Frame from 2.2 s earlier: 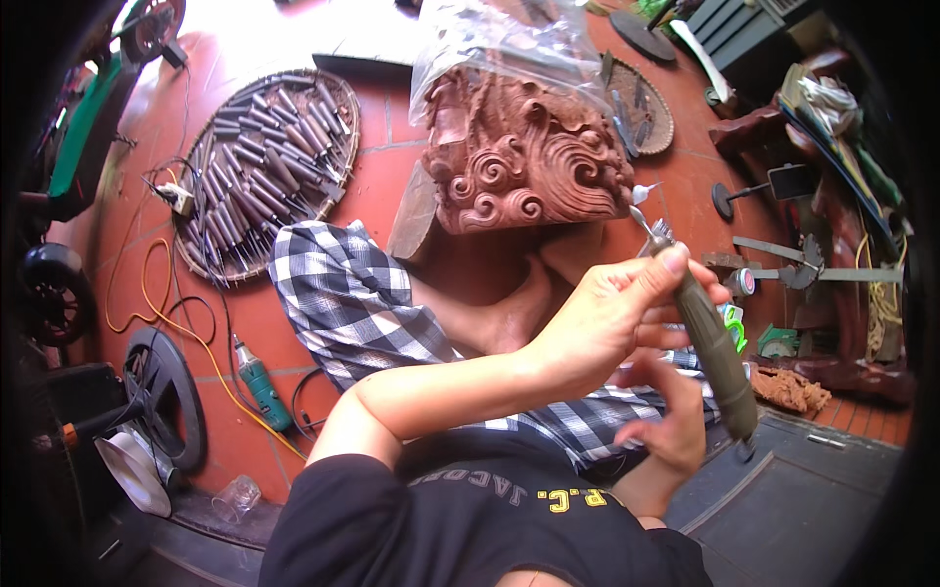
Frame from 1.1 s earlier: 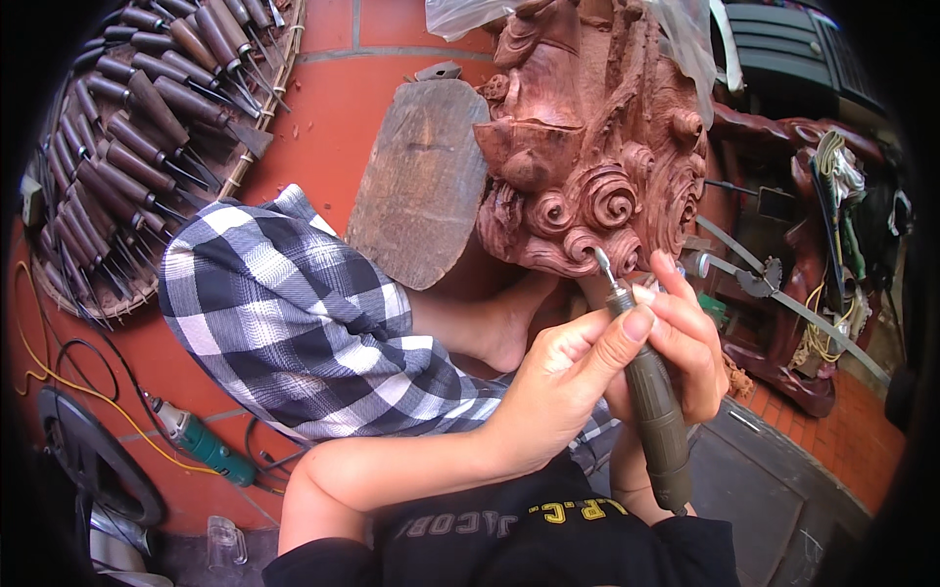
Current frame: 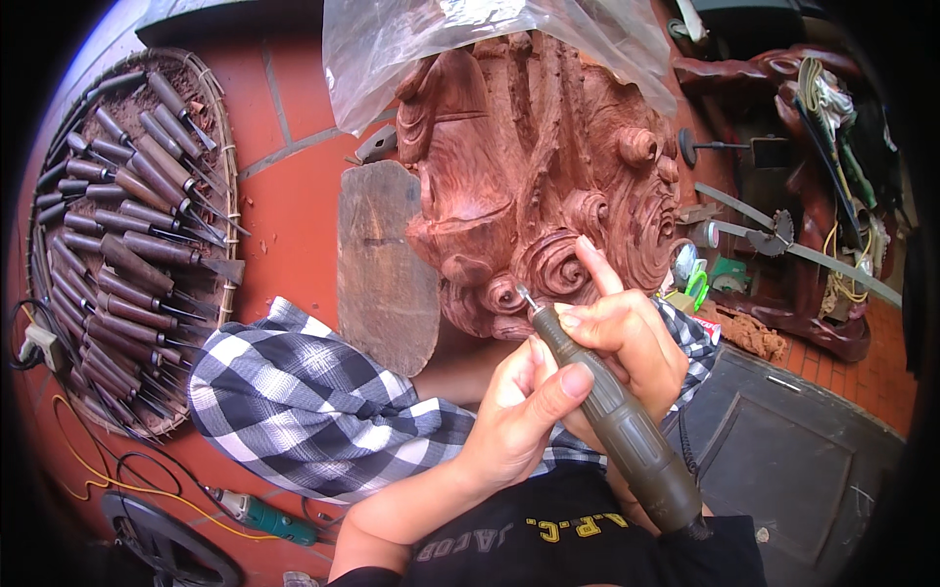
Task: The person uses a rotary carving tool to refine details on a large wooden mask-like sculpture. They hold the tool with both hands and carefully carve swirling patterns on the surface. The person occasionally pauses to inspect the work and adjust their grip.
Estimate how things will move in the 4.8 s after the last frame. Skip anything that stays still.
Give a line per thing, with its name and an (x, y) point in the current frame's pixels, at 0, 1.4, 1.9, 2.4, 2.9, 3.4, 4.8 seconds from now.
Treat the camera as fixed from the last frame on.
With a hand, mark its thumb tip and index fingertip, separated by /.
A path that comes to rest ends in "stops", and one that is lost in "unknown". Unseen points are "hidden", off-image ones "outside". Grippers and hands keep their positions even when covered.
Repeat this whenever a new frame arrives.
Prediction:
olive green rotary carving tool: (615, 414) (646, 295) (658, 290) (659, 285) (657, 288) (671, 305) (630, 380)
left hand: (578, 373)/(599, 332) (581, 324)/(610, 269) (587, 321)/(618, 264) (587, 315)/(615, 260) (591, 311)/(607, 261) (592, 315)/(617, 268) (560, 343)/(602, 285)
right hand: (548, 344)/(571, 333) (536, 285)/(552, 270) (543, 278)/(572, 261) (545, 275)/(572, 261) (541, 277)/(569, 262) (551, 286)/(578, 273) (538, 299)/(568, 304)

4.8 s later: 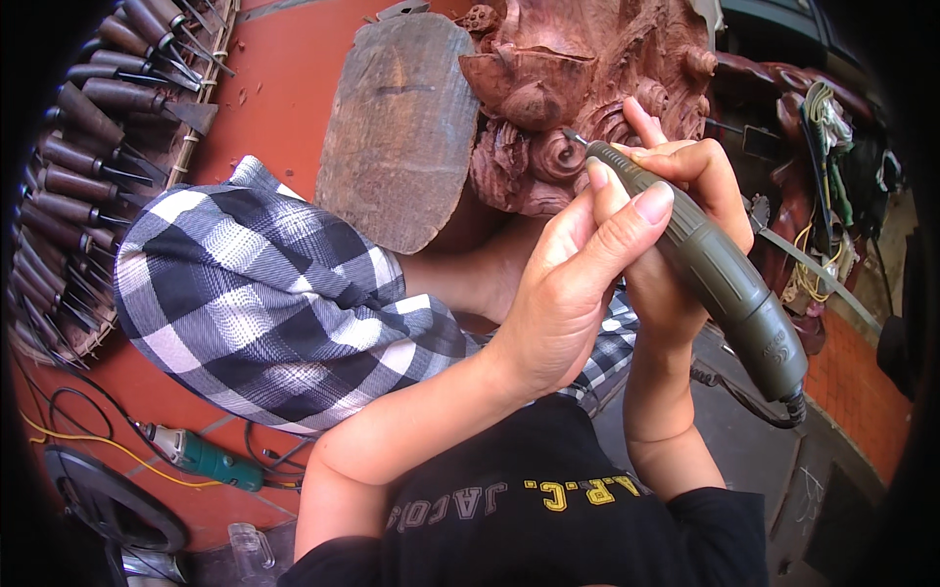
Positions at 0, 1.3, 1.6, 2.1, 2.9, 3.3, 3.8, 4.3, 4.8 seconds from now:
olive green rotary carving tool: (702, 258) (688, 286) (670, 281) (655, 343) (589, 326) (697, 309) (599, 311) (564, 306) (569, 310)
left hand: (654, 196)/(667, 165) (613, 225)/(650, 189) (597, 219)/(638, 187) (629, 287)/(655, 274) (562, 238)/(589, 245) (645, 303)/(666, 248) (549, 213)/(607, 212) (520, 199)/(576, 201) (524, 212)/(574, 210)
right hand: (602, 164)/(641, 171) (581, 207)/(621, 201) (575, 198)/(612, 195) (594, 284)/(640, 264) (550, 236)/(572, 231) (614, 227)/(640, 218) (543, 206)/(572, 207) (528, 207)/(543, 200) (534, 211)/(549, 205)

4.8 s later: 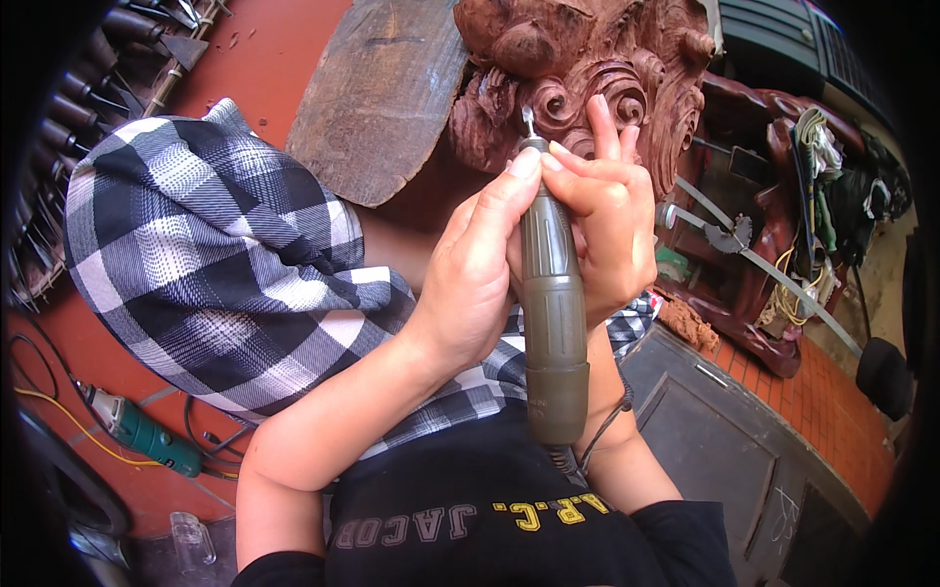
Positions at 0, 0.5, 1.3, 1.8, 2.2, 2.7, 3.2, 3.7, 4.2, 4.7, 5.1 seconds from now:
olive green rotary carving tool: (552, 282) (574, 296) (541, 292) (631, 303) (644, 297) (732, 238) (713, 223) (706, 220) (720, 232) (713, 219) (703, 231)
left hand: (509, 163)/(564, 168) (530, 183)/(587, 184) (501, 162)/(567, 189) (568, 190)/(615, 196) (604, 216)/(615, 206) (655, 219)/(681, 187) (629, 174)/(672, 169) (607, 168)/(663, 164) (618, 183)/(656, 206) (608, 166)/(665, 163) (612, 182)/(655, 195)
right hand: (519, 171)/(536, 162) (532, 193)/(549, 187) (523, 182)/(539, 177) (556, 205)/(587, 188) (568, 193)/(602, 179) (612, 148)/(644, 145) (568, 131)/(617, 120) (560, 138)/(605, 127) (573, 151)/(618, 142) (566, 140)/(612, 127) (574, 143)/(610, 141)

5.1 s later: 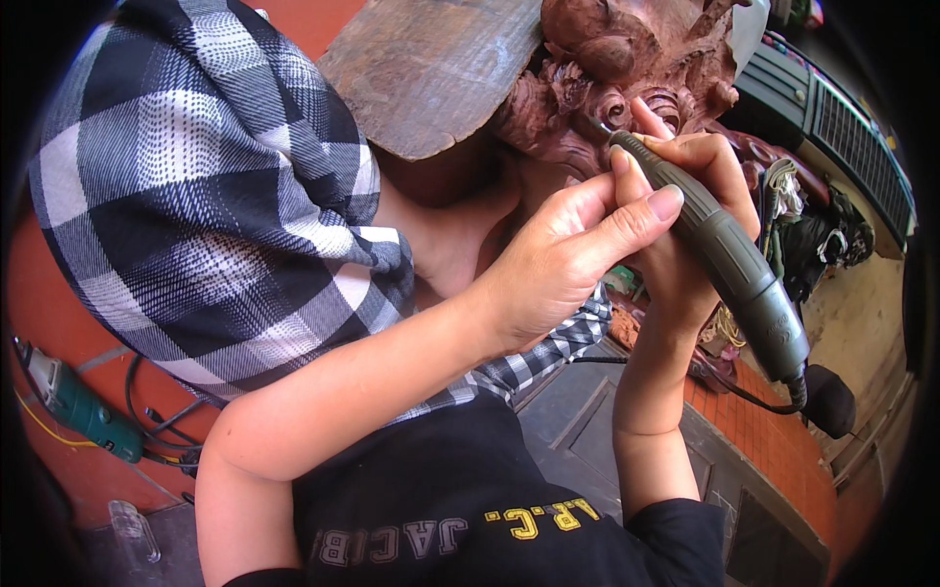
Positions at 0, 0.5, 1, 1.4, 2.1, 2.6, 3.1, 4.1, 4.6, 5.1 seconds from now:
olive green rotary carving tool: (720, 244) (757, 214) (749, 193) (749, 192) (745, 198) (747, 199) (750, 204) (742, 237) (739, 220) (735, 236)
left hand: (663, 188)/(684, 207) (697, 205)/(712, 202) (675, 180)/(701, 169) (672, 186)/(696, 175) (662, 182)/(694, 172) (657, 172)/(696, 174) (654, 184)/(692, 177) (671, 220)/(696, 217) (652, 187)/(693, 198) (655, 209)/(688, 215)
right hand: (619, 148)/(651, 154) (651, 148)/(681, 137) (638, 133)/(668, 124) (633, 143)/(665, 135) (630, 134)/(660, 125) (626, 130)/(658, 120) (627, 137)/(659, 133) (646, 166)/(676, 166) (627, 144)/(655, 133) (632, 162)/(658, 154)

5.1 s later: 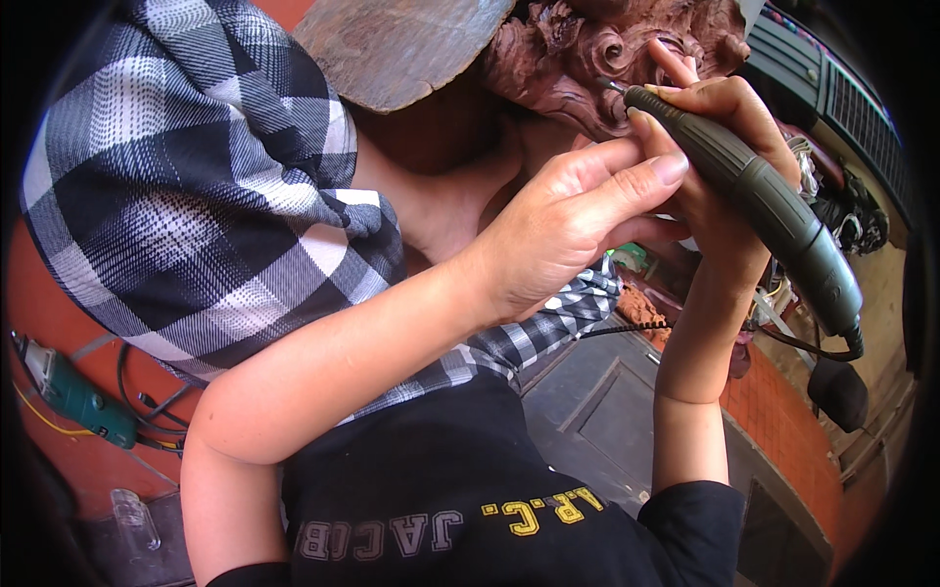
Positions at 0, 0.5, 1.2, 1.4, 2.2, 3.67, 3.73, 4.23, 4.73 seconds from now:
olive green rotary carving tool: (756, 191) (707, 328) (512, 238) (569, 160) (576, 83) (586, 183) (592, 186) (597, 199) (600, 160)
left hand: (668, 154)/(705, 169) (623, 256)/(665, 227) (518, 140)/(533, 83) (563, 110)/(593, 48) (591, 93)/(619, 26) (587, 107)/(612, 66) (596, 109)/(617, 70) (598, 110)/(606, 74) (582, 90)/(594, 50)
right hand: (639, 112)/(667, 103) (653, 267)/(688, 248) (486, 363)/(566, 316) (543, 219)/(619, 184) (547, 46)/(581, 53) (531, 184)/(599, 171) (532, 187)/(604, 176) (550, 239)/(622, 203) (582, 226)/(643, 178)

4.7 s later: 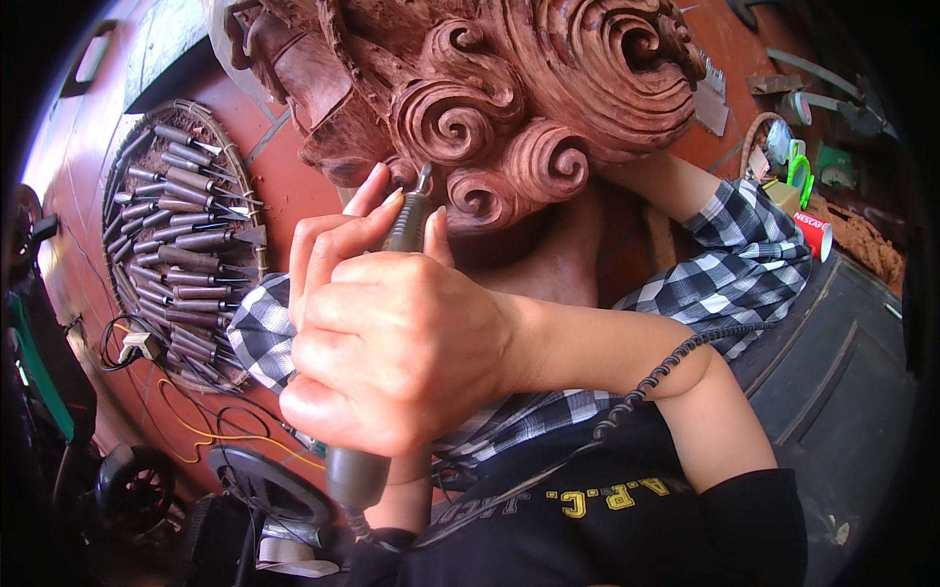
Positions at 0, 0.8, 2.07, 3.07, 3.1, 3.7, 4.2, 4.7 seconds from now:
olive green rotary carving tool: (382, 346) (386, 348) (272, 324) (261, 264) (256, 269) (237, 258) (316, 338) (328, 334)
left hand: (428, 225)/(397, 195) (432, 224)/(406, 209) (407, 225)/(374, 214) (316, 174)/(298, 173) (305, 173)/(288, 173) (294, 169)/(272, 168) (430, 223)/(394, 176) (432, 222)/(399, 188)
right hand: (351, 406)/(343, 386) (341, 408)/(341, 388) (210, 348)/(223, 324) (202, 283)/(220, 258) (206, 283)/(223, 258) (186, 254)/(209, 235) (242, 364)/(239, 324) (256, 332)/(276, 319)

